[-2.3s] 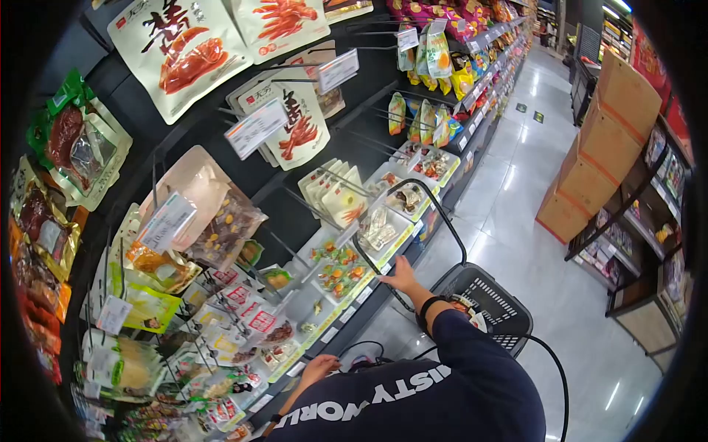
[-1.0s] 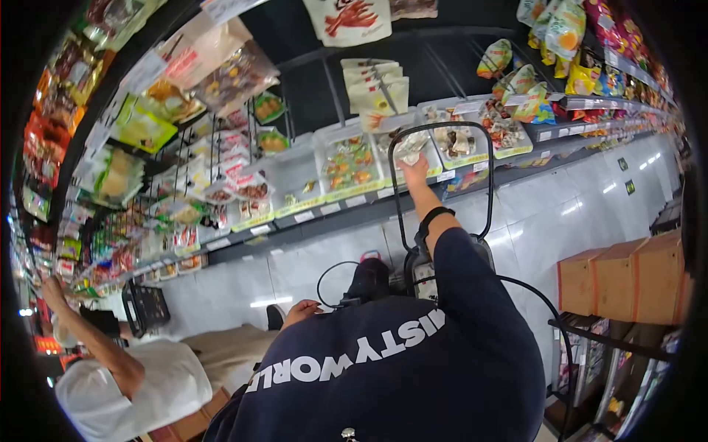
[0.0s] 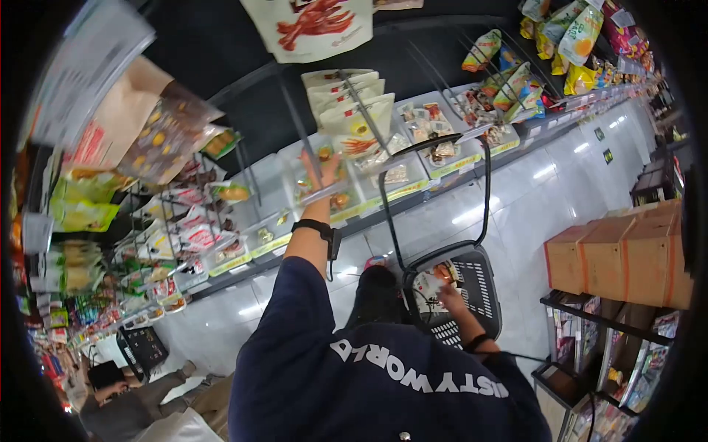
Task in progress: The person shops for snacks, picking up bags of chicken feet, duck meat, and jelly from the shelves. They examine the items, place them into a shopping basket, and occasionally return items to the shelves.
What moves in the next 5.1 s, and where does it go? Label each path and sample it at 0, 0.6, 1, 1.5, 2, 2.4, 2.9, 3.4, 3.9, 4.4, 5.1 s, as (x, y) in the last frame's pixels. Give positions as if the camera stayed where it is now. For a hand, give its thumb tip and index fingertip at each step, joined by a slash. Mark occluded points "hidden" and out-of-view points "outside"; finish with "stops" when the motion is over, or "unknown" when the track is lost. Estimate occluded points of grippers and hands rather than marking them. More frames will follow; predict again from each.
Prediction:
cream and yellow chicken feet pouch: (361, 130) (361, 129) (380, 191) (442, 325) (449, 300) (447, 284) (446, 277) stops
white and red spicy snail pouch: (217, 241) (217, 241) (217, 241) (217, 241) (217, 241) (217, 241) (217, 241) (217, 241) (205, 238) (229, 278) (457, 300)
left hand: (335, 157)/(308, 145) (353, 131)/(351, 128) (384, 199)/(378, 198) (464, 324)/(462, 320) (438, 301)/(435, 287) (341, 295)/(336, 286) (279, 262)/(265, 254) (192, 240)/(173, 237) (188, 240)/(170, 227) (205, 288)/(198, 280) (471, 314)/(475, 307)
right hand: (437, 293)/(438, 288) (449, 337)/(451, 334) (456, 347)/(457, 342) (460, 350)/(474, 329) (469, 316)/(467, 313) (460, 298)/(458, 298) (449, 315)/(451, 311) (448, 290)/(449, 284) (448, 293)/(449, 286) (436, 292)/(436, 287) (459, 328)/(485, 298)

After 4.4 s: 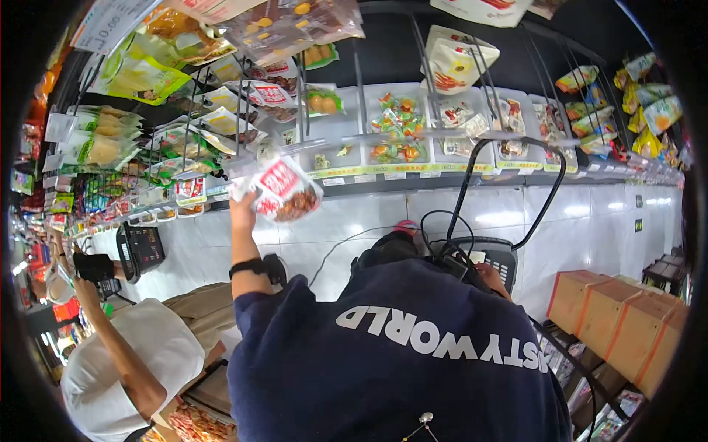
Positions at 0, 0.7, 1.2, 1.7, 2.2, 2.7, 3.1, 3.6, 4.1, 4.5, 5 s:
white and red spicy snail pouch: (283, 190) (491, 285) (470, 307) (461, 272) (469, 264) (466, 303) (466, 303) (466, 303) (466, 303) (466, 303) hidden
white braised snack pouch with black calligraphy: (482, 8) (482, 8) (482, 8) (482, 8) (482, 8) (482, 8) outside outside (580, 72) (556, 159) (486, 306)
left hand: (256, 192)/(250, 182) (509, 300)/(513, 295) (508, 292)/(503, 293) (450, 244)/(452, 236) (435, 241)/(436, 234) (522, 201)/(525, 188) outside outside (611, 102)/(597, 70) (613, 195)/(587, 170) (500, 309)/(499, 305)
right hand: (476, 271)/(476, 266) (488, 311)/(515, 293) (495, 322)/(493, 314) (475, 285)/(474, 287) (476, 276)/(475, 277) (491, 334)/(489, 333) (578, 252)/(576, 245) (587, 195)/(582, 186) (597, 284)/(591, 251) (550, 347)/(549, 329) (487, 327)/(487, 323)

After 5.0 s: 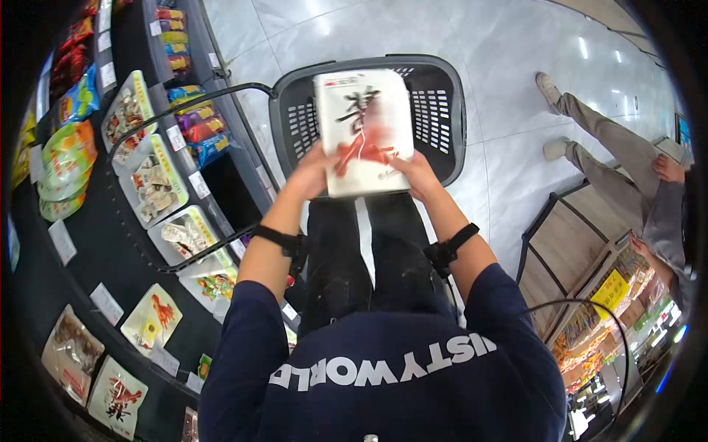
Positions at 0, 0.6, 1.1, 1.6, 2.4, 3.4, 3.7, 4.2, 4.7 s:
white braised snack pouch with black calligraphy: (364, 133) (392, 113) (392, 113) (392, 113) (392, 113) (392, 113) (392, 113) hidden hidden
white chicken feet pouch with red lettering: hidden hidden hidden hidden hidden (243, 281) (362, 169) (389, 113) (389, 113)
left hand: (340, 159)/(342, 146) (335, 152)/(333, 144) outside unknown
right hand: (388, 163)/(384, 151) (424, 227)/(428, 215) (154, 258)/(146, 237) (140, 430)/(135, 424) (156, 421)/(153, 410) (324, 336)/(311, 231) (388, 176)/(395, 158) (412, 173)/(420, 163) (338, 199)/(338, 191)

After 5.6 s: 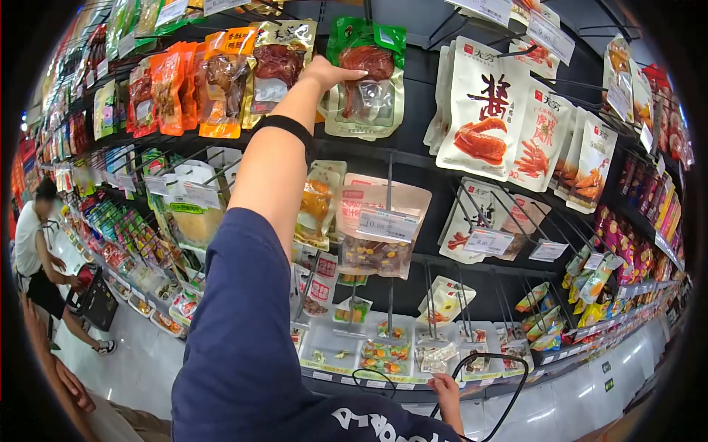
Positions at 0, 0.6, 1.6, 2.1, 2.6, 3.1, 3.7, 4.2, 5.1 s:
green duck leg packs: (366, 80) (372, 73) (437, 295) (494, 326) (468, 317) (454, 315) (466, 344) outside outside
orange duck leg pack: (225, 83) (225, 83) (225, 83) (223, 83) (239, 80) (224, 88) (179, 227) outside outside
left hand: (362, 75)/(327, 65) (371, 41)/(367, 44) (413, 212)/(419, 196) (213, 92)/(197, 97) (209, 89)/(213, 91) (199, 68)/(205, 59) (199, 198)/(241, 181) (493, 435)/(500, 427) outside
right hand: (436, 381)/(435, 376) (463, 387)/(461, 383) (468, 330)/(436, 294) (498, 348)/(482, 334) (464, 344)/(461, 322) (455, 350)/(452, 321) (470, 367)/(473, 345) outside outside

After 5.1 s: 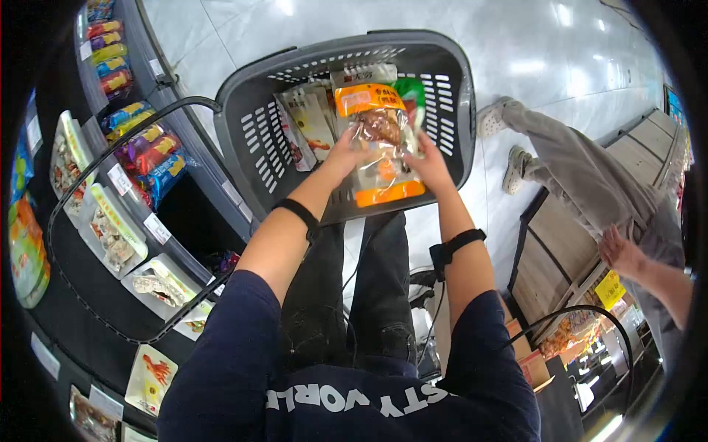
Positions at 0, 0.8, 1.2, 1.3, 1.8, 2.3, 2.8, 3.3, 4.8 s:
gray wheeled shopping basket: (345, 124) (345, 124) (341, 117) (339, 116) (372, 80) (396, 73) stops
green duck leg packs: (407, 116) (302, 218) (302, 218) (302, 218) (302, 218) hidden hidden hidden hidden
orange duck leg pack: (378, 141) (333, 196) (333, 196) (333, 196) (333, 196) hidden hidden hidden hidden
left hand: (374, 151)/(361, 125) (95, 301)/(71, 299) (121, 295)/(131, 317) (116, 302)/(122, 316) (53, 206)/(54, 207) unknown
right hand: (403, 155)/(415, 132) (426, 190)/(424, 188) (504, 186)/(498, 167) (524, 182)/(519, 168) (416, 158)/(410, 146) (24, 199)/(32, 182) (362, 80)/(373, 71) unknown

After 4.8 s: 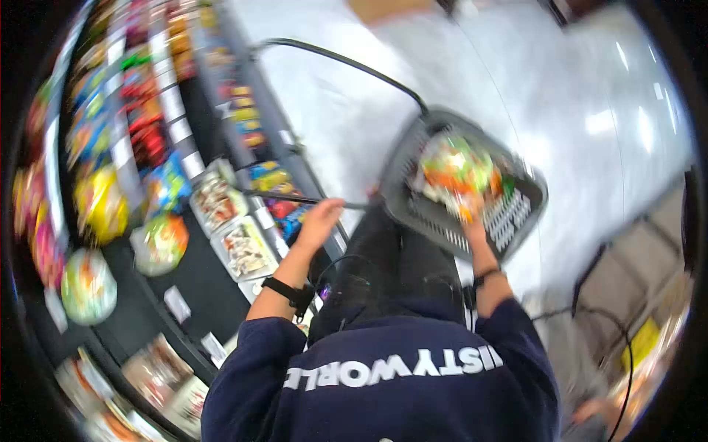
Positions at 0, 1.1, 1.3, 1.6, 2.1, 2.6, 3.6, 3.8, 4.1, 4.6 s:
small green and orange oval snack bag: (456, 168) hidden hidden hidden hidden (445, 158) (445, 158) (445, 158) hidden hidden
large white and green oval bag with egg picture: (88, 286) (88, 286) (88, 294) (88, 268) (82, 278) (254, 192) (436, 162) (431, 166) (431, 166) hidden
left hand: (339, 213)/(340, 205) (145, 383)/(140, 375) (103, 329)/(102, 328) (85, 301)/(88, 299) (68, 324)/(69, 315) (195, 192)/(208, 189) (304, 182)/(312, 181) (263, 175)/(272, 168) (148, 259)/(147, 244) (210, 377)/(208, 370)
right hand: (460, 219)/(468, 207) (136, 304)/(136, 298) (110, 308)/(110, 304) (120, 272)/(121, 268) (96, 263)/(99, 259) (238, 190)/(249, 163) (432, 189)/(449, 187) (417, 183)/(427, 178) (283, 148)/(285, 142) (221, 137)/(227, 142)

